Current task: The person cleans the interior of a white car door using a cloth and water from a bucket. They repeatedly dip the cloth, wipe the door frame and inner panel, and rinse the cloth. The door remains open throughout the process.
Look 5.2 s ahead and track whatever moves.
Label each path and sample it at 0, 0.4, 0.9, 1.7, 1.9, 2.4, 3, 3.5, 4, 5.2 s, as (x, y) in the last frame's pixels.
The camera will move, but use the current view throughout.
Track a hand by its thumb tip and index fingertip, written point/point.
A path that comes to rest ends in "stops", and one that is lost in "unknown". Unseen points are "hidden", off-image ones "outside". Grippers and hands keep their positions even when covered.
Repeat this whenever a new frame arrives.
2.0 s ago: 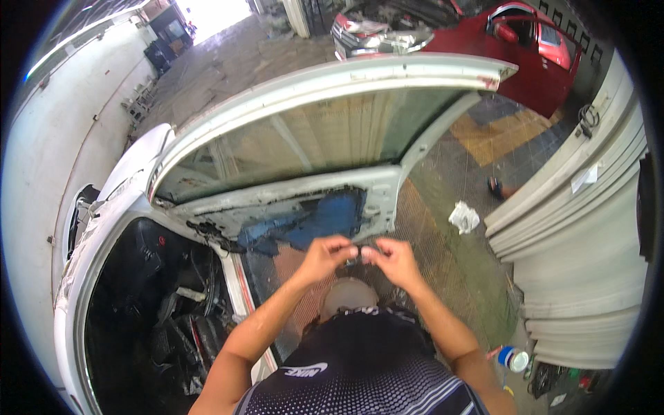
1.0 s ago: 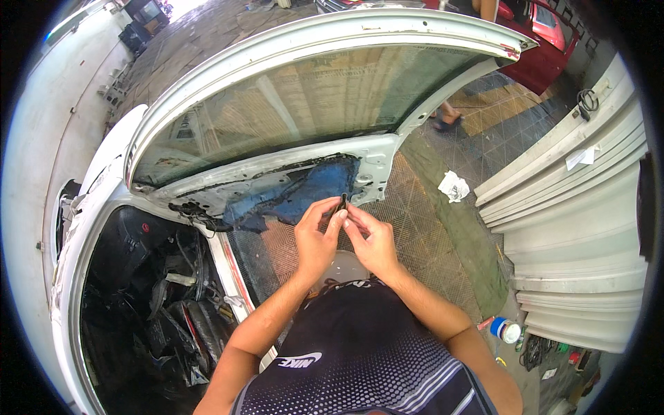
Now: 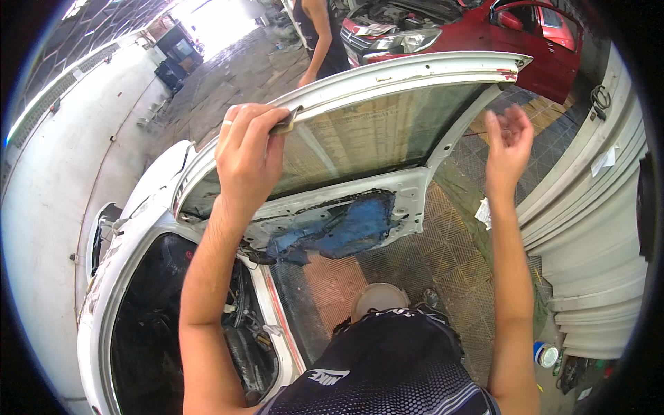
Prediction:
small folded dark sandpaper: (286, 121) (293, 123) (321, 164) (292, 121) (291, 122) (375, 102) (384, 100) hidden hidden (188, 186)
left hand: (278, 133)/(282, 116) (278, 132)/(291, 108) (329, 171)/(327, 161) (278, 129)/(294, 105) (273, 128)/(292, 106) (339, 113)/(360, 86) (360, 104)/(386, 79) (488, 89)/(491, 80) (295, 135)/(292, 116) (194, 196)/(191, 189)
right hand: (485, 115)/(506, 106) (477, 105)/(501, 94) (338, 179)/(337, 170) (478, 113)/(486, 105) (486, 109)/(487, 101) (483, 100)/(482, 97) (481, 100)/(481, 98) (479, 100)/(477, 99) (493, 106)/(491, 102) (530, 104)/(532, 99)

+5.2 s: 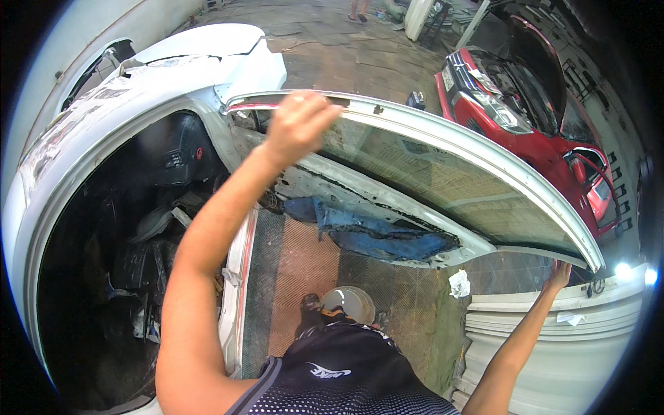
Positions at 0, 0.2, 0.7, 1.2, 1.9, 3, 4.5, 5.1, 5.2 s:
small folded dark sandpaper: (338, 103) (339, 105) (366, 134) (303, 123) (546, 225) (584, 265) (595, 254) (602, 248) (603, 247)
left hand: (333, 119)/(342, 110) (328, 119)/(334, 113) (357, 131)/(361, 120) (301, 120)/(307, 111) (538, 217)/(554, 215) (578, 262)/(586, 257) (590, 261)/(593, 256) (600, 250)/(605, 249) (601, 252)/(604, 247)
right hand: (567, 258)/(568, 254) (568, 261)/(568, 258) (571, 265)/(572, 261) (574, 274)/(574, 269) (554, 244)/(554, 239) (557, 241)/(554, 238) stops

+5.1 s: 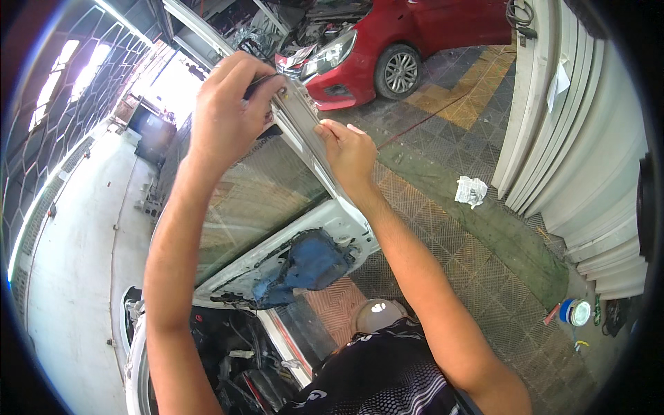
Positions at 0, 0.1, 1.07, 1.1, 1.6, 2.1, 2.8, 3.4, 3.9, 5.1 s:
small folded dark sandpaper: (259, 85) (255, 87) (261, 100) (263, 99) (289, 78) (270, 86) (230, 127) (312, 195) (334, 128) (352, 131)
left hand: (271, 83)/(264, 75) (279, 79)/(269, 72) (261, 99)/(265, 87) (263, 98)/(266, 86) (275, 88)/(274, 76) (265, 92)/(256, 91) (240, 114)/(234, 114) (316, 195)/(308, 187) (198, 147)/(193, 137) (202, 140)/(206, 162)
right hand: (318, 128)/(321, 124) (320, 127)/(322, 122) (316, 128)/(322, 122) (316, 127)/(322, 122) (317, 127)/(324, 121) (318, 127)/(323, 122) (321, 125)/(329, 119) (330, 178)/(321, 174) (316, 117)/(322, 114) (339, 121)/(345, 120)

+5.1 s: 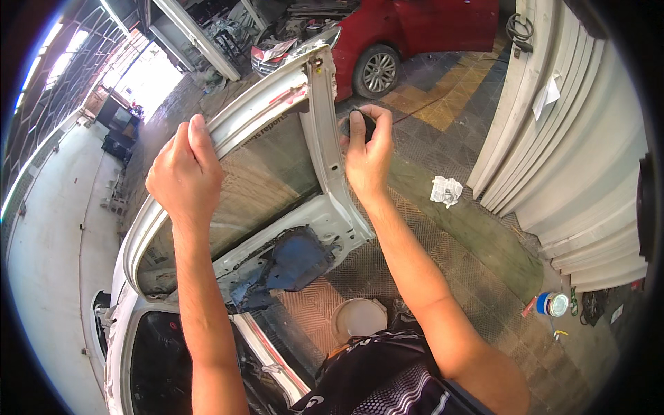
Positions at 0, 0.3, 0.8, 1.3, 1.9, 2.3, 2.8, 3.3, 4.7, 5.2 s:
small folded dark sandpaper: (364, 124) (361, 122) (346, 190) (364, 117) (336, 99) (349, 107) (337, 99) (337, 101) (344, 74) (349, 66)
left hand: (197, 120)/(197, 148) (196, 123)/(198, 140) (328, 195)/(329, 184) (215, 119)/(209, 111) (196, 118)/(200, 144) stops
right hand: (352, 112)/(356, 113) (348, 114)/(351, 114) (347, 169)/(334, 174) (344, 108)/(350, 102) (321, 81)/(328, 75) (327, 92)/(337, 87) (319, 80)/(329, 75) (318, 81)/(329, 77) (326, 71)/(334, 59) (327, 67)/(338, 62)

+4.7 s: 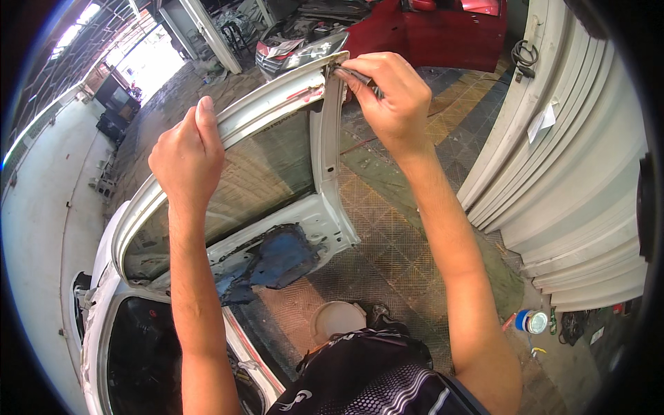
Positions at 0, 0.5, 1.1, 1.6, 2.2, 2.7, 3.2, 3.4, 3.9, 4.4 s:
small folded dark sandpaper: (360, 78) (365, 71) (375, 72) (367, 71) (363, 73) (360, 74) (365, 74) (370, 78) (361, 74) (364, 74)

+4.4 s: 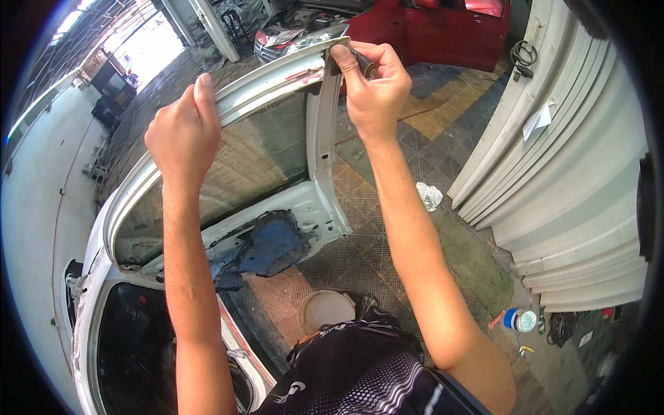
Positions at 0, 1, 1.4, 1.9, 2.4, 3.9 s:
small folded dark sandpaper: (360, 61) (360, 63) (355, 71) (355, 63) (356, 61) (380, 102)
left hand: (204, 79)/(203, 108) (204, 78)/(204, 105) (202, 80)/(201, 108) (202, 80)/(201, 108) (202, 82)/(202, 110) (191, 86)/(191, 94)
right hand: (335, 49)/(345, 50) (345, 53)/(353, 57) (333, 58)/(344, 59) (336, 54)/(347, 56) (332, 51)/(343, 54) (354, 94)/(363, 101)

